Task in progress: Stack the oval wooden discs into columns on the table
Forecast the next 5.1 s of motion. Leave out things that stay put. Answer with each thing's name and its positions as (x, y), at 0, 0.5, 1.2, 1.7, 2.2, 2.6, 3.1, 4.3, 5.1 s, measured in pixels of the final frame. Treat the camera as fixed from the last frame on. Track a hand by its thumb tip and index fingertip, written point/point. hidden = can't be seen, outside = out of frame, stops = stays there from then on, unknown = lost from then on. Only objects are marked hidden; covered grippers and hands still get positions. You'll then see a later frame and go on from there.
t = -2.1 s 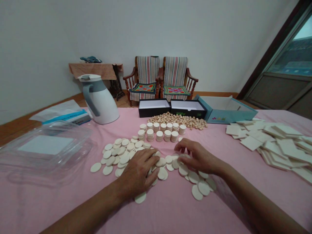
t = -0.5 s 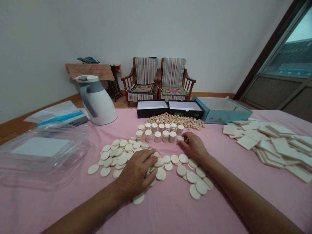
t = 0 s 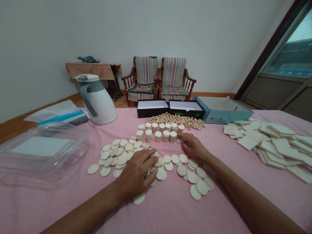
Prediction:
oval wooden disc: (175, 159) (175, 159) (175, 159) (180, 146) (180, 139) (180, 138) (180, 138) (180, 138) hidden
oval wooden disc: (184, 159) (184, 159) (184, 159) (184, 159) (184, 159) (184, 159) (184, 156) (185, 158) (181, 136)
right hand: (185, 145)/(176, 136) (180, 142)/(179, 136) (181, 151)/(179, 149) (182, 150)/(178, 145) (183, 143)/(180, 135) (184, 141)/(183, 135) (188, 161)/(184, 156) (190, 161)/(184, 157) (183, 139)/(180, 136)

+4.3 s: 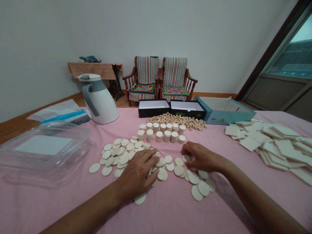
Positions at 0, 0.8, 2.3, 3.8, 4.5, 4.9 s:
oval wooden disc: (186, 158) (182, 136) hidden hidden hidden hidden
oval wooden disc: (179, 162) (179, 162) (183, 136) hidden hidden hidden
oval wooden disc: (195, 163) (195, 163) (195, 163) (184, 134) stops
right hand: (191, 162)/(185, 158) (184, 139)/(181, 136) (183, 138)/(185, 136) (184, 136)/(186, 133) (195, 155)/(193, 156) (195, 165)/(189, 162)

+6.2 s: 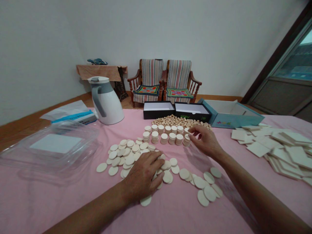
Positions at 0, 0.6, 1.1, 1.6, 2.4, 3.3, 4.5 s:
pile of oval wooden discs: (134, 159) (142, 171) (142, 170) (142, 172) (143, 178) (144, 184) (140, 177)
left hand: (162, 174)/(166, 164) (143, 145)/(145, 139) (146, 151)/(140, 144) (142, 158)/(139, 154) (147, 166)/(148, 161) (165, 166)/(164, 154) (181, 190)/(183, 173)
right hand: (191, 135)/(190, 134) (175, 157)/(173, 160) (175, 158)/(174, 162) (171, 167)/(168, 170) (173, 169)/(169, 171) (178, 158)/(179, 163) (186, 152)/(184, 155)

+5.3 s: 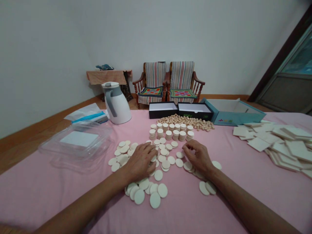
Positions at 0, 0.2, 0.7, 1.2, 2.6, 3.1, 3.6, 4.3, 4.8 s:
left hand: (155, 163)/(159, 156) (146, 156)/(151, 149) (181, 159)/(184, 152) (163, 153)/(163, 152) (155, 133)/(159, 132) (157, 133)/(160, 132) (155, 134)/(159, 132) (153, 136)/(158, 133) (153, 138)/(159, 134)
right hand: (186, 148)/(185, 151) (184, 149)/(184, 152) (187, 147)/(185, 148) (187, 147)/(186, 150) (183, 144)/(181, 145) (164, 128)/(160, 124) (158, 126)/(155, 125) (150, 123)/(153, 125) (148, 125)/(153, 126)

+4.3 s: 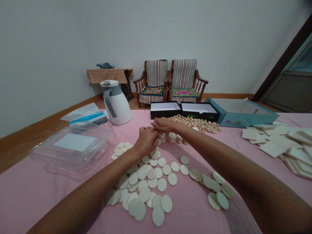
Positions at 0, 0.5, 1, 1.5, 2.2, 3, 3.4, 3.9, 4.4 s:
left hand: (155, 139)/(160, 136) (155, 141)/(161, 136) (156, 142)/(161, 139) (165, 154)/(161, 149) (169, 155)/(164, 150) (169, 154)/(164, 149) (169, 155)/(166, 147) (168, 154)/(165, 149) (165, 153)/(162, 148)
right hand: (152, 125)/(155, 126) (149, 126)/(155, 128) (152, 127)/(156, 128) (167, 119)/(169, 128) (154, 124)/(158, 124) (147, 129)/(157, 132) (148, 131)/(158, 133) (149, 130)/(158, 132) (173, 136)/(171, 139)

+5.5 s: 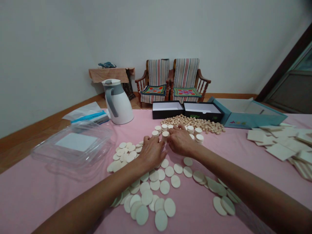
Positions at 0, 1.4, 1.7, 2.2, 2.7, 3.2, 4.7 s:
left hand: (166, 151)/(166, 146) (153, 137)/(153, 134) (154, 139)/(154, 132) (150, 143)/(150, 138) (148, 140)/(149, 135) (154, 143)/(154, 140) (155, 149)/(157, 149)
right hand: (170, 141)/(170, 144) (181, 137)/(178, 140) (194, 153)/(188, 155) (195, 157)/(189, 158) (193, 157)/(188, 159) stops

